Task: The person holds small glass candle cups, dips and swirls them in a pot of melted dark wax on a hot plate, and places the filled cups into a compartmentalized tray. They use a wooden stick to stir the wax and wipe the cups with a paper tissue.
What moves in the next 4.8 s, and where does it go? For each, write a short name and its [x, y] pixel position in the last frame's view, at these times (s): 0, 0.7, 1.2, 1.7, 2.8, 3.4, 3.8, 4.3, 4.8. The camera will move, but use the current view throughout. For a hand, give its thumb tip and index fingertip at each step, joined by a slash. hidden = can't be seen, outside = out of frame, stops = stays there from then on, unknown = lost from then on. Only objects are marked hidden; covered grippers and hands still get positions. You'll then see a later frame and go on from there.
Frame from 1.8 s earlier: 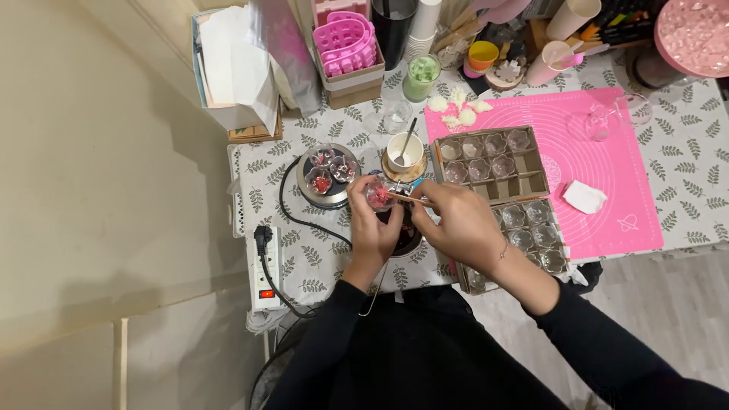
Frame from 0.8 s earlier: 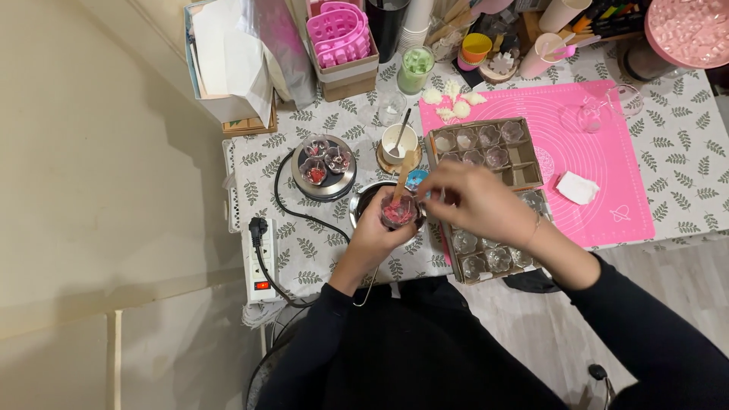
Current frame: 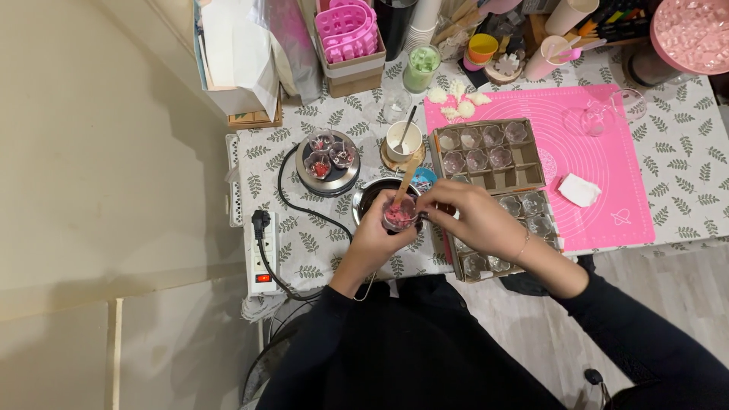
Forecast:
small glass candle cup with pink wax residue: [399, 214] [393, 207] [411, 206] [457, 209] [469, 152] stops
wooden stirring stick: [407, 181] [395, 174] [403, 178] [454, 187] [468, 136] [472, 132] stops
small wick with pink wax on its tab: hidden [414, 213] [491, 184] [532, 206] [534, 198] [536, 190] [468, 205] [396, 202] [382, 206]
left hand: [415, 230]/[409, 202] [410, 221]/[401, 192] [431, 216]/[407, 189] [478, 217]/[454, 193] [485, 159]/[466, 136] [474, 164]/[459, 148] [450, 209]/[451, 206] [388, 204]/[390, 196] [373, 209]/[381, 201]
right hand: [427, 214]/[422, 206] [429, 215]/[424, 207] [517, 196]/[513, 185] [548, 211]/[546, 205] [551, 203]/[547, 196] [556, 196]/[552, 190] [501, 206]/[491, 200] [406, 203]/[409, 196] [393, 214]/[387, 212]

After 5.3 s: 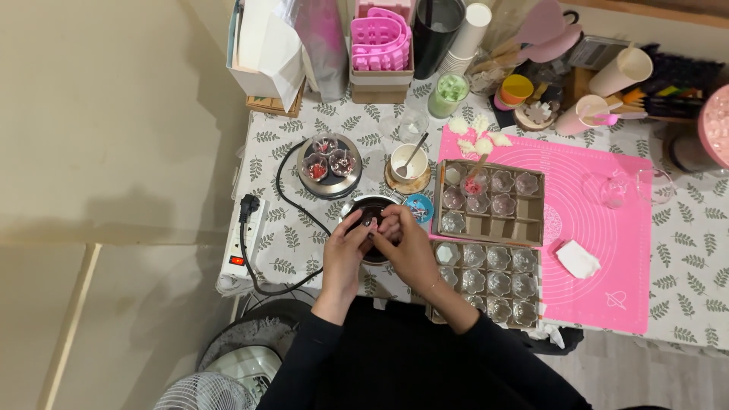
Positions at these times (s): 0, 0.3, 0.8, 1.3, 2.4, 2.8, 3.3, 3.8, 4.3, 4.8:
small wick with pink wax on its tab: [374, 225] [377, 225] [387, 225] [381, 222] [381, 224] [381, 223] [378, 221] [379, 228] [383, 224] [404, 225]
left hand: [363, 225]/[360, 212] [368, 226]/[364, 213] [376, 231]/[381, 216] [372, 227]/[380, 220] [370, 225]/[380, 222] [371, 224]/[379, 220] [370, 222]/[379, 220] [371, 223]/[379, 224] [361, 221]/[369, 219] [374, 227]/[373, 219]
right hand: [375, 234]/[384, 217] [384, 234]/[385, 227] [393, 233]/[389, 228] [387, 233]/[386, 229] [390, 225]/[383, 223] [388, 223]/[381, 226] [386, 222]/[382, 226] [387, 227]/[386, 225] [390, 224]/[390, 222] [410, 226]/[405, 229]

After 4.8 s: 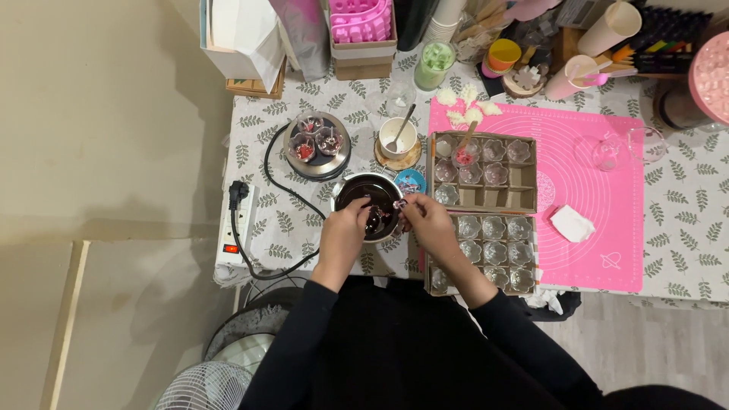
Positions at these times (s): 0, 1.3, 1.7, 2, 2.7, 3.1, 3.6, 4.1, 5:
small glass candle cup with pink wax residue: [464, 156] [464, 156] [464, 156] [466, 155] [454, 165] [369, 204] [345, 221] [343, 217] [340, 217]
wooden stirring stick: [467, 137] [467, 137] [467, 137] [468, 136] [469, 158] [393, 209] [368, 230] [382, 224] [386, 222]
left hand: [368, 208]/[367, 200] [414, 180]/[410, 184] [415, 177]/[413, 182] [463, 169]/[453, 143] [471, 177]/[457, 145] [380, 218]/[372, 188] [351, 237]/[348, 205] [345, 232]/[340, 204] [347, 228]/[341, 197]
right hand: [405, 205]/[400, 208] [469, 222]/[463, 225] [503, 233]/[497, 232] [512, 193]/[497, 202] [491, 155]/[483, 148] [403, 211]/[388, 208] [375, 241]/[363, 231] [397, 236]/[387, 224] [405, 230]/[393, 221]

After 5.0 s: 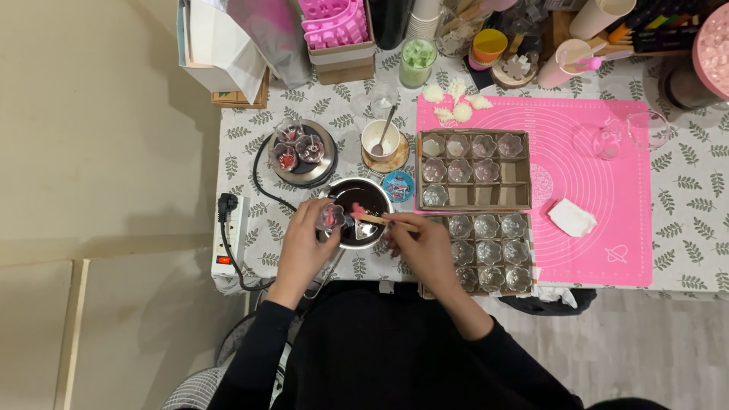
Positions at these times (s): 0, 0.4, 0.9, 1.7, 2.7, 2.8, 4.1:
small glass candle cup with pink wax residue: [331, 218] [341, 216] [337, 213] [333, 215] [341, 223] [346, 222] [328, 223]
wooden stirring stick: [378, 220] [353, 223] [343, 224] [342, 221] [357, 230] [358, 225] [385, 228]
left hand: [337, 228]/[329, 198] [349, 230]/[338, 202] [347, 226]/[333, 198] [351, 224]/[325, 199] [347, 233]/[332, 213] [351, 231]/[332, 211] [340, 238]/[323, 206]
right hand: [396, 228]/[384, 218] [362, 227]/[361, 221] [356, 233]/[350, 225] [355, 228]/[355, 225] [364, 235]/[363, 229] [369, 234]/[367, 228] [410, 250]/[406, 241]

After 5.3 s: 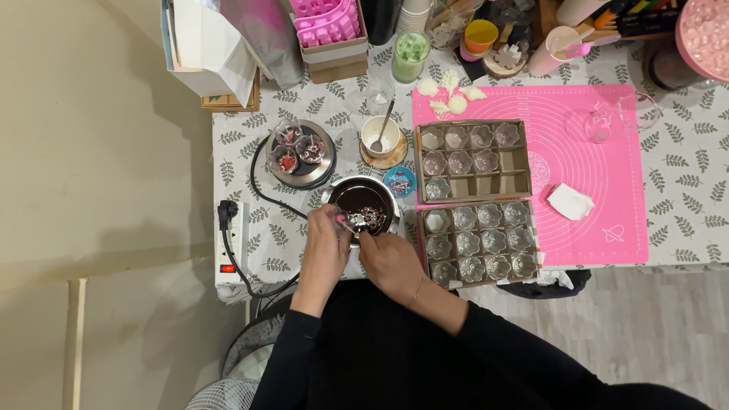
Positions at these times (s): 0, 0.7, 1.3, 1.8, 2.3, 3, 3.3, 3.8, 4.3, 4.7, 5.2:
small glass candle cup with pink wax residue: [338, 221] [327, 224] [328, 228] [327, 223] [337, 227] [346, 227] [337, 234] [359, 272] [359, 266] [360, 266] [366, 266]
wooden stirring stick: [351, 229] [393, 217] [389, 222] [406, 228] [392, 223] [358, 228] [367, 215] [406, 208] [414, 204] [417, 204] [482, 192]
left hand: [347, 229]/[333, 208] [338, 235]/[314, 211] [338, 237]/[318, 213] [337, 234]/[315, 209] [348, 239]/[331, 207] [358, 239]/[344, 210] [349, 245]/[336, 217] [370, 293]/[363, 266] [370, 284]/[359, 255] [371, 281]/[358, 255] [379, 283]/[372, 250]
right hand: [362, 251]/[364, 242] [410, 243]/[413, 240] [407, 233]/[402, 240] [425, 236]/[422, 238] [418, 239]/[414, 236] [374, 250]/[375, 246] [382, 232]/[386, 229] [426, 208]/[424, 207] [437, 203]/[435, 202] [439, 204]/[441, 209] [509, 202]/[495, 208]

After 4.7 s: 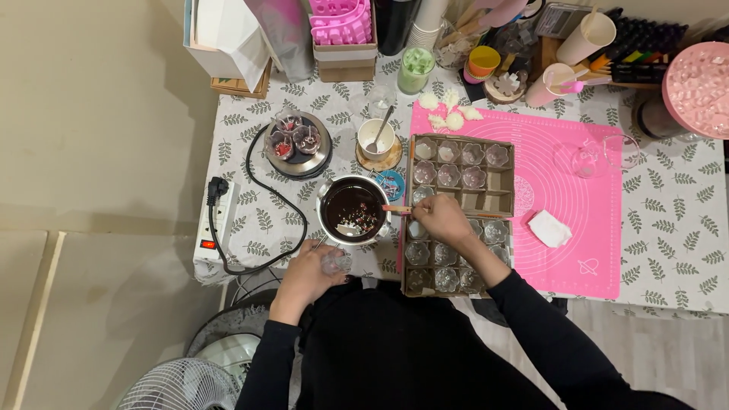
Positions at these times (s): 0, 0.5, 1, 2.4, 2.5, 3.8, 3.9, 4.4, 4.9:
small glass candle cup with pink wax residue: [335, 263] [339, 260] [484, 196] [495, 177] stops
wooden stirring stick: [398, 208] [460, 204] [552, 231] [407, 204] [381, 201] [368, 227] [369, 225] stops
left hand: [342, 278]/[334, 251] [348, 277]/[346, 244] [492, 214]/[498, 177] [347, 262]/[317, 241] [337, 264]/[318, 255] [337, 249]/[331, 256] [337, 249]/[330, 255] [335, 246]/[329, 252] [315, 252]/[298, 223]
right hand: [419, 211]/[420, 217] [483, 216]/[471, 221] [552, 255]/[544, 248] [426, 211]/[423, 202] [397, 204]/[399, 201] [372, 254]/[377, 251] [372, 251]/[376, 246] stops

